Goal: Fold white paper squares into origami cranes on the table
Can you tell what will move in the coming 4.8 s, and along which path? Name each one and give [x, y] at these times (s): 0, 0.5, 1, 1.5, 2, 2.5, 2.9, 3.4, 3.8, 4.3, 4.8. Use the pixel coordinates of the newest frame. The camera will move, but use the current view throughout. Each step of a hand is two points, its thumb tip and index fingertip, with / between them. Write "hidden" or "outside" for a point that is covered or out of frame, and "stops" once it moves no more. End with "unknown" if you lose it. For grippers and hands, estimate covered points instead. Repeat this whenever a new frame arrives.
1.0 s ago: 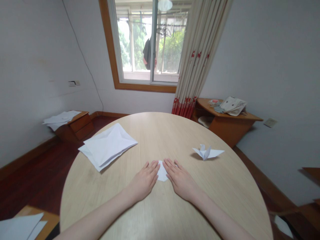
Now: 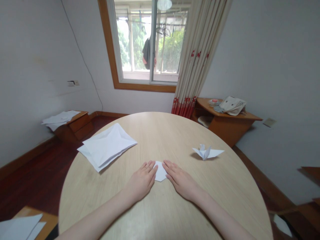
left hand: [155, 175]/[159, 167] [155, 176]/[158, 167] [158, 181]/[161, 168] [158, 178]/[161, 172] [157, 175]/[161, 172] [157, 176]/[161, 171] [157, 176]/[161, 171] [156, 178]/[162, 171] [155, 178]/[161, 173] [156, 177]/[163, 176] [156, 181]/[161, 173]
right hand: [167, 175]/[161, 165] [166, 179]/[166, 163] [165, 180]/[160, 166] [164, 178]/[159, 171] [165, 174]/[159, 174] [164, 175]/[159, 171] [164, 174]/[159, 171] [167, 177]/[160, 171] [167, 177]/[160, 171] [165, 176]/[158, 168] [164, 180]/[158, 168]

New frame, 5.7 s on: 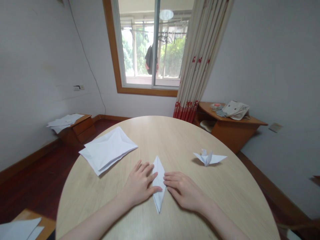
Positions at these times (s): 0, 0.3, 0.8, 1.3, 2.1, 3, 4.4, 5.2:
left hand: [161, 189]/[159, 174] [159, 188]/[160, 174] [151, 179]/[159, 177] [151, 178]/[160, 180] [154, 185]/[158, 184] [157, 184]/[157, 185] stops
right hand: [168, 187]/[160, 185] [169, 187]/[160, 187] [168, 189]/[160, 189] [166, 189]/[158, 189] [164, 189]/[159, 188] [163, 183]/[161, 187] [165, 184]/[162, 184] [164, 186]/[161, 186]

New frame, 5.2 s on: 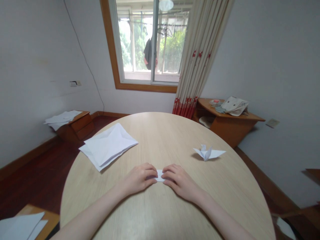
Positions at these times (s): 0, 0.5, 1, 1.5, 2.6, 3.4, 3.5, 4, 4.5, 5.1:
left hand: [157, 180]/[159, 179] [158, 177]/[159, 179] [158, 175]/[159, 180] [156, 176]/[158, 177] [156, 178]/[152, 172] [159, 178]/[154, 175] [159, 176]/[155, 176] [157, 174]/[161, 173] [161, 183]/[160, 181] [161, 182]/[160, 181]

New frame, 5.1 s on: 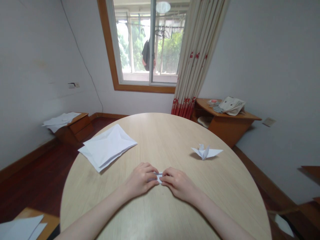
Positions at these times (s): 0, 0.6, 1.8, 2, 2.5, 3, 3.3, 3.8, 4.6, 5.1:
left hand: [161, 181]/[160, 181] [159, 178]/[159, 179] [155, 183]/[157, 180] [155, 184]/[157, 177] [156, 179]/[161, 177] [155, 176]/[162, 175] [152, 172]/[160, 171] [149, 171]/[156, 165] [149, 167]/[152, 160] [151, 175]/[157, 170]
right hand: [162, 182]/[160, 184] [164, 180]/[160, 181] [164, 176]/[162, 179] [163, 175]/[163, 180] [165, 174]/[162, 176] [169, 177]/[157, 174] [167, 176]/[155, 173] [164, 180]/[156, 176] [162, 185]/[152, 177] [165, 181]/[155, 174]

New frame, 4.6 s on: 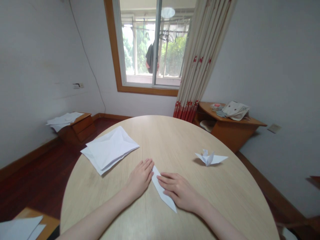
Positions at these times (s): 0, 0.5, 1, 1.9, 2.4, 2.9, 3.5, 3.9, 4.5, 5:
partly folded white paper: [159, 184] [161, 184] [162, 183] [164, 189] [163, 190] [163, 189] [163, 190] [163, 189] [164, 189] [166, 187]
left hand: [152, 172]/[155, 164] [154, 180]/[160, 176] [157, 186]/[161, 180] [161, 186]/[162, 179] [160, 183]/[161, 170] [159, 182]/[162, 166] [160, 182]/[162, 170] [159, 184]/[162, 171] [161, 183]/[162, 172] [161, 182]/[162, 171]
right hand: [165, 191]/[155, 182] [168, 187]/[158, 180] [168, 187]/[158, 180] [168, 181]/[164, 182] [167, 180]/[162, 176] [166, 180]/[162, 168] [166, 180]/[159, 169] [166, 181]/[159, 170] [167, 178]/[164, 170] [167, 177]/[169, 184]

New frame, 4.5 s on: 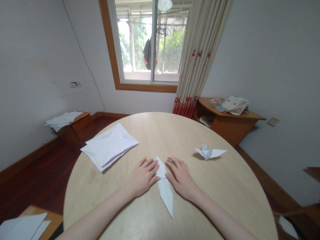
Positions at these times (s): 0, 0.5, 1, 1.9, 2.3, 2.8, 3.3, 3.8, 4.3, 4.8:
partly folded white paper: [164, 183] [166, 181] [168, 183] [164, 185] [162, 184] [162, 182] [162, 183] [163, 181] [163, 173] [163, 172]
left hand: [161, 178]/[162, 167] [161, 176]/[162, 166] [158, 174]/[163, 169] [161, 173]/[163, 173] [159, 174]/[160, 171] [158, 176]/[158, 171] [156, 179]/[163, 175] [160, 183]/[163, 178] [163, 181]/[164, 180] [159, 179]/[161, 165]
right hand: [167, 173]/[164, 165] [167, 172]/[169, 178] [167, 174]/[169, 181] [168, 179]/[162, 182] [171, 175]/[166, 178] [168, 176]/[163, 178] [170, 181]/[162, 181] [171, 183]/[167, 184] [166, 180]/[165, 182] [167, 176]/[162, 172]

